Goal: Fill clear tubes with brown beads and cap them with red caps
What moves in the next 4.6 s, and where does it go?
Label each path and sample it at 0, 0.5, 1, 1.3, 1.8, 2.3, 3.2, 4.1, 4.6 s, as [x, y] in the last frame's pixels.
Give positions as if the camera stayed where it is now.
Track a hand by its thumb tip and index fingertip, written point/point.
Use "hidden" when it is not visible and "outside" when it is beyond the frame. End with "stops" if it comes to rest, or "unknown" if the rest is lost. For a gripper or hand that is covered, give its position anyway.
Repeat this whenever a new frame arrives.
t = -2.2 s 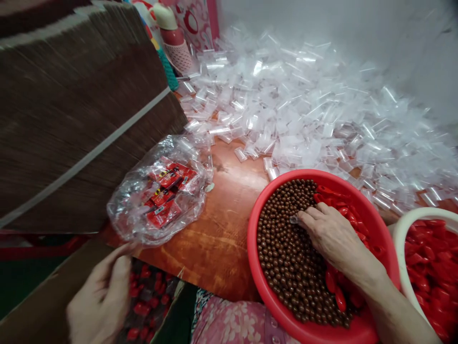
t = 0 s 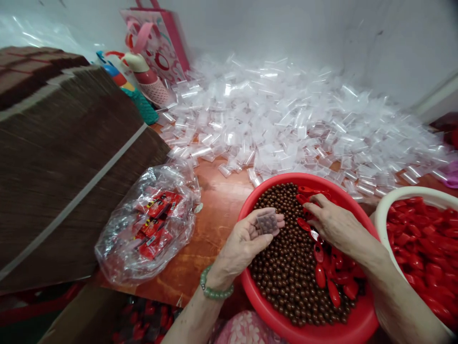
clear plastic tube: [266, 224] [271, 222] [271, 223] [268, 231] [262, 223] [267, 228] [272, 236] [271, 232] [267, 233]
red cap: hidden hidden [311, 225] [290, 228] [277, 223] [283, 236] [277, 224] [275, 220] [269, 221]
left hand: [277, 237]/[275, 212] [279, 227]/[279, 213] [282, 229]/[282, 219] [288, 239]/[279, 234] [282, 228]/[274, 222] [280, 238]/[281, 228] [284, 241]/[287, 243] [284, 233]/[284, 237] [279, 232]/[282, 237]
right hand: [313, 216]/[303, 209] [305, 226]/[301, 221] [307, 209]/[307, 211] [293, 204]/[293, 204] [285, 227]/[273, 218] [291, 240]/[276, 235] [282, 227]/[277, 224] [272, 256]/[272, 214] [267, 244]/[266, 211]

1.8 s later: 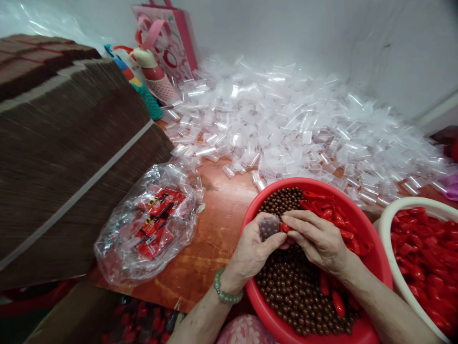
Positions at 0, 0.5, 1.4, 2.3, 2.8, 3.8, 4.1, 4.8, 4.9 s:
clear plastic tube: [269, 227] [275, 232] [280, 241] [278, 236] [275, 237] [275, 249] [273, 256] hidden hidden
red cap: [286, 227] [291, 241] [286, 229] [282, 225] [277, 225] [274, 233] [272, 241] hidden hidden
left hand: [291, 234]/[281, 227] [290, 243]/[289, 233] [293, 247]/[294, 248] [292, 239]/[291, 242] [289, 237]/[290, 243] [272, 219]/[283, 233] [271, 227]/[289, 236] [169, 258]/[173, 248] [203, 223]/[206, 213]
right hand: [294, 232]/[282, 222] [299, 246]/[284, 240] [291, 232]/[286, 229] [279, 262]/[280, 219] [273, 249]/[274, 215] [281, 255]/[271, 225] [279, 259]/[267, 234] [289, 227]/[283, 213] [288, 225]/[284, 213]

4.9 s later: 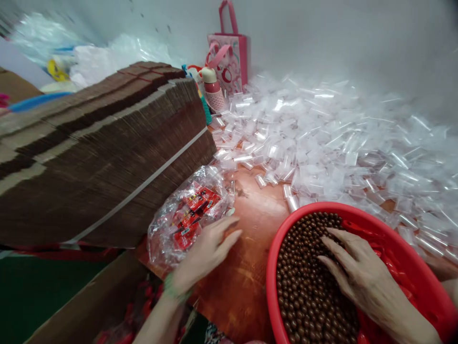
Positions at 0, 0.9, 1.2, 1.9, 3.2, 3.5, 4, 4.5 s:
clear plastic tube: hidden hidden hidden hidden hidden [318, 263] [335, 263] [334, 257]
clear plastic tube: hidden hidden hidden hidden [300, 230] [299, 229] [314, 243] [317, 257]
bunch of empty clear tubes: hidden [273, 193] [274, 193] [279, 208] [261, 211] stops
left hand: [237, 229]/[239, 219] [272, 210]/[272, 198] [281, 199]/[269, 193] [279, 213]/[283, 207] [294, 235]/[296, 230] [295, 234]/[299, 228] [309, 247]/[321, 238] [331, 271]/[337, 240]
right hand: [326, 255]/[321, 240] [326, 255]/[322, 243] [325, 255]/[321, 243] [335, 250]/[333, 231] [319, 269]/[305, 266] [319, 281]/[304, 253] [345, 283]/[322, 257] [346, 273]/[319, 257]

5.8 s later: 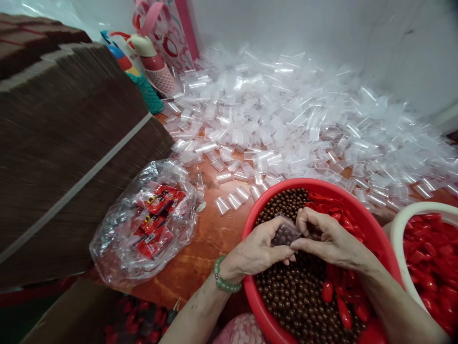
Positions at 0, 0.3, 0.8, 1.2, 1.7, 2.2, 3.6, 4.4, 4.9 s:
clear plastic tube: [286, 235] [278, 226] [279, 227] [283, 230] [275, 227] [272, 223] [277, 240] [283, 244] [285, 246]
red cap: hidden hidden hidden hidden [327, 288] hidden [298, 244] [310, 233] [289, 232]
clear plastic tube: hidden hidden [292, 225] [296, 230] [291, 232] [290, 229] [286, 225] [282, 225] [278, 223]
left hand: [305, 252]/[299, 238] [292, 244]/[290, 219] [295, 239]/[296, 222] [297, 234]/[297, 225] [290, 232]/[288, 220] [287, 227]/[284, 216] [296, 248]/[288, 241] [297, 254]/[297, 248] [299, 256]/[302, 249]
right hand: [293, 242]/[306, 238] [308, 244]/[303, 220] [341, 272]/[324, 264] [334, 280]/[325, 277] [324, 293]/[318, 289] [325, 287]/[328, 292] [303, 250]/[291, 233] [310, 240]/[305, 229] [292, 238]/[283, 229]

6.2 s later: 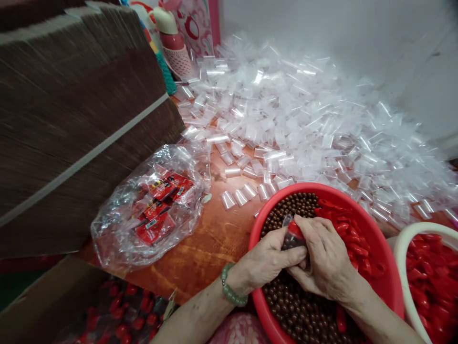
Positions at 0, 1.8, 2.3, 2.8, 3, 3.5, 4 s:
clear plastic tube: [287, 222] [293, 226] [294, 230] [284, 237] [293, 244] [299, 245] [299, 238]
right hand: [292, 253]/[294, 218] [293, 233]/[292, 214] [304, 236]/[292, 223] [293, 253]/[273, 244] [292, 260]/[279, 239] [306, 261]/[292, 251] [302, 249]/[300, 239]

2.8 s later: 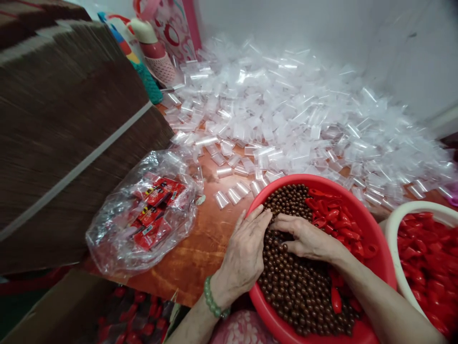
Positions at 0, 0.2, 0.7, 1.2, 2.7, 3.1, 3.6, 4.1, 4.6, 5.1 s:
clear plastic tube: [276, 229] [283, 234] [287, 234] [286, 227] [289, 237] [281, 228] [281, 225] [278, 224] [276, 225] [273, 228]
red cap: hidden hidden hidden hidden hidden hidden hidden [314, 204] [297, 227] [296, 226]
left hand: [257, 236]/[272, 213] [256, 236]/[272, 214] [288, 239]/[287, 213] [292, 234]/[296, 216] [294, 249]/[303, 231] [287, 251]/[292, 215] [286, 238]/[290, 215] [288, 233]/[290, 217] [293, 234]/[289, 223] [292, 234]/[289, 226]
right hand: [285, 243]/[266, 236] [282, 250]/[269, 231] [292, 248]/[280, 240] [288, 237]/[286, 228] [296, 250]/[288, 229] [317, 218]/[312, 206] [325, 219]/[324, 226] [316, 211]/[323, 219] [300, 234]/[291, 223] [296, 227]/[289, 214]

